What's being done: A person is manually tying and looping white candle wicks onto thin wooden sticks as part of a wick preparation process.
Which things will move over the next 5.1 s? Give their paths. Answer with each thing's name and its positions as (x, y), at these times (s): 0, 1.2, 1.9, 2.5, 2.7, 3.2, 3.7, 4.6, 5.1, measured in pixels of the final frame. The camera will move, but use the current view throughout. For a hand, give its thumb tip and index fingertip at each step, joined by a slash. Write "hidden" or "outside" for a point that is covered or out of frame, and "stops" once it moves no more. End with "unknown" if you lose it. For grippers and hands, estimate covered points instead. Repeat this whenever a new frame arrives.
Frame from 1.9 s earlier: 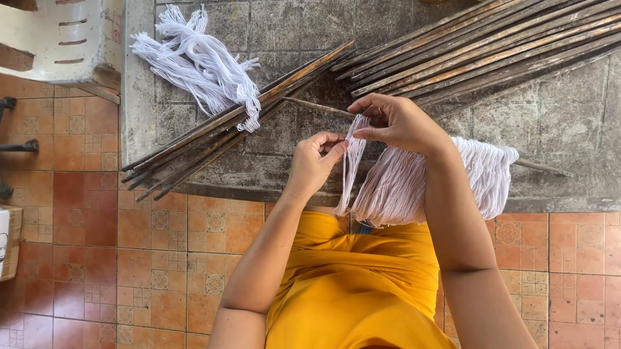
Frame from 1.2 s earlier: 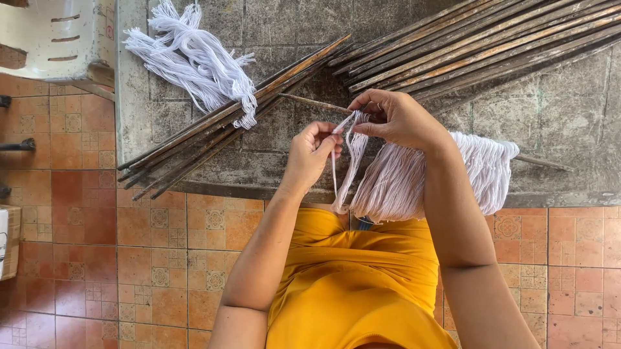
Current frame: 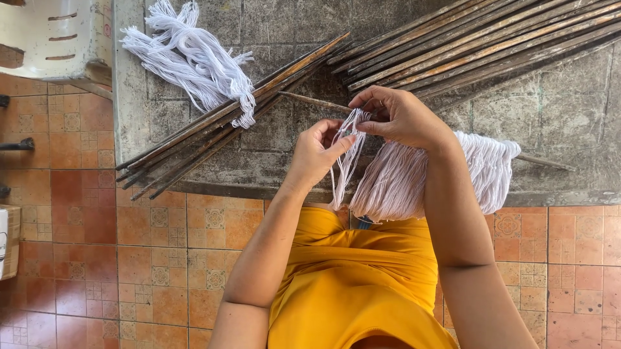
right hand: (354, 128)/(351, 105) (358, 130)/(353, 107) (359, 131)/(354, 108) (363, 130)/(357, 106) (360, 131)/(356, 107) (364, 129)/(360, 106) stops

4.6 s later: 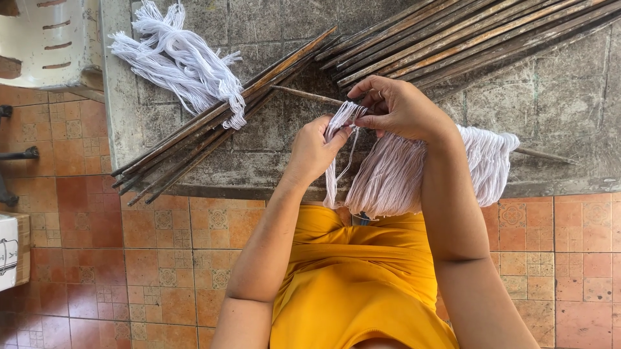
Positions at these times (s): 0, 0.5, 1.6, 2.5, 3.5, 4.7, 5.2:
wooden stick loaded with white wicks: (430, 147) (430, 147) (418, 157) (417, 152) (433, 153) (439, 150) (426, 151)
small bundle of white wicks: (334, 148) (332, 148) (334, 159) (332, 154) (336, 160) stops
thin dark wooden stick: hidden hidden hidden hidden hidden (388, 115) (185, 206)
left hand: (347, 134)/(343, 132) (342, 133)/(341, 127) (355, 147)/(349, 138) (325, 114)/(336, 120) (337, 214)/(319, 204) (332, 160)/(364, 121) (222, 196)/(217, 190)
right hand: (355, 127)/(351, 98) (355, 127)/(350, 98) (355, 138)/(340, 112) (387, 139)/(373, 118) (360, 128)/(351, 121) (361, 133)/(359, 132) (360, 127)/(349, 123)

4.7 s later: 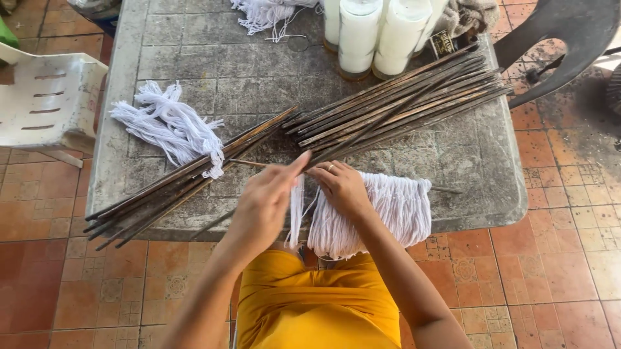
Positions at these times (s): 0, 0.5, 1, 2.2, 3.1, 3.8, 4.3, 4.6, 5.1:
wooden stick loaded with white wicks: (374, 192) (360, 190) (355, 190) (334, 202) (336, 201) (343, 211) (339, 204) (341, 205) (352, 212)
small bundle of white wicks: (296, 207) (296, 207) (296, 207) hidden (134, 140) (152, 136) stops
thin dark wooden stick: (325, 155) (163, 234) (150, 232) hidden (167, 158) (178, 156) (189, 166) (190, 167) hidden
left hand: (289, 187)/(309, 158) (197, 226)/(193, 221) (191, 217)/(188, 212) unknown
right hand: (315, 180)/(313, 179) (313, 174)/(304, 169) (317, 176)/(303, 169) (304, 178)/(291, 176) (297, 185)/(278, 183) (302, 193)/(283, 191) (302, 190)/(284, 186) (302, 191)/(283, 188) (301, 205)/(289, 200)

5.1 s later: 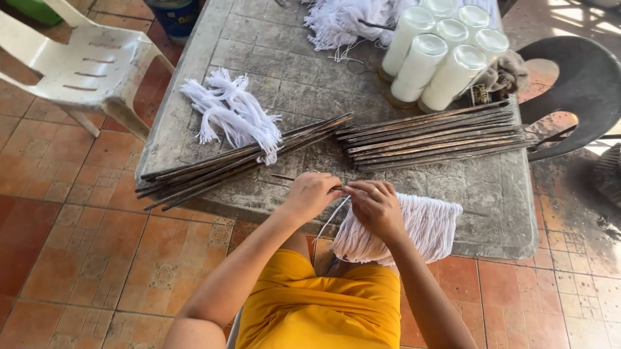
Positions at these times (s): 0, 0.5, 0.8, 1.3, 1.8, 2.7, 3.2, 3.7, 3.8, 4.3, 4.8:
wooden stick loaded with white wicks: (405, 209) (418, 228) (419, 245) (421, 246) (411, 229) (393, 181) (388, 175) (390, 190) (390, 192) (395, 190) (397, 189)
left hand: (340, 194)/(339, 188) (350, 210)/(347, 204) (376, 236)/(381, 223) (397, 234)/(400, 219) (382, 209)/(388, 201) (261, 264)/(266, 268) (268, 255)/(274, 255) (331, 167)/(333, 169) (338, 158)/(341, 162) (364, 174)/(362, 161) (366, 182)/(372, 166)
right hand: (359, 195)/(352, 188) (502, 237)/(474, 200) (443, 261)/(439, 212) (375, 262)/(375, 233) (375, 275)/(377, 267) (389, 186)/(394, 176) (394, 182)/(392, 178) (368, 174)/(381, 169) (368, 178)/(382, 169) (374, 174)/(369, 163) (382, 177)/(376, 164)

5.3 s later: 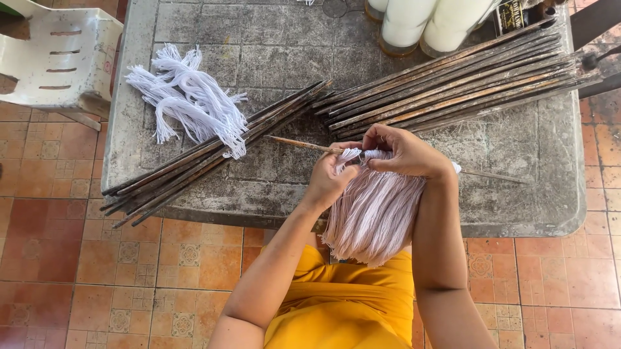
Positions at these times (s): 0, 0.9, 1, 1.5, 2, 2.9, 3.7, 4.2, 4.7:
small bundle of white wicks: (338, 189) (336, 189) (337, 189) (334, 189) (324, 200) (332, 201) (331, 192) stops
left hand: (353, 177)/(359, 156) (360, 173)/(356, 146) (351, 168)/(349, 145) (338, 164)/(343, 147) (303, 282)/(291, 282) (311, 283)/(301, 292) (347, 164)/(346, 137) (337, 159)/(341, 141) (312, 137)/(331, 132)
right hand: (372, 167)/(363, 148) (369, 167)/(365, 147) (370, 167)/(364, 149) (367, 166)/(364, 157) (363, 164)/(350, 151) (338, 147)/(350, 165) (360, 161)/(354, 143) (368, 165)/(359, 146) (369, 169)/(361, 153)

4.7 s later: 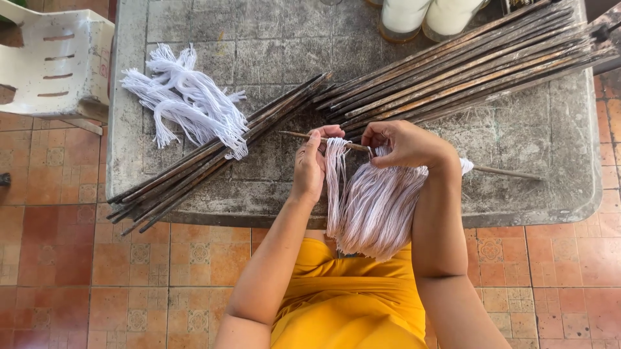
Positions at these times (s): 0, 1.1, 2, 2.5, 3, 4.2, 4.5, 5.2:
small bundle of white wicks: (334, 186) (327, 181) (322, 213) (325, 183) (331, 182) stops
left hand: (315, 133)/(334, 127) (361, 190)/(360, 170) (423, 106)/(430, 98) (332, 157)/(330, 152) (339, 161)/(333, 145) (334, 163)/(323, 160) (337, 163)/(322, 162) (333, 159)/(330, 147)
right hand: (375, 164)/(366, 148) (331, 151)/(338, 147) (331, 147)/(337, 141) (328, 146)/(331, 141) (333, 149)/(335, 138) (339, 152)/(339, 128) (338, 150)/(338, 130) (343, 152)/(343, 127)

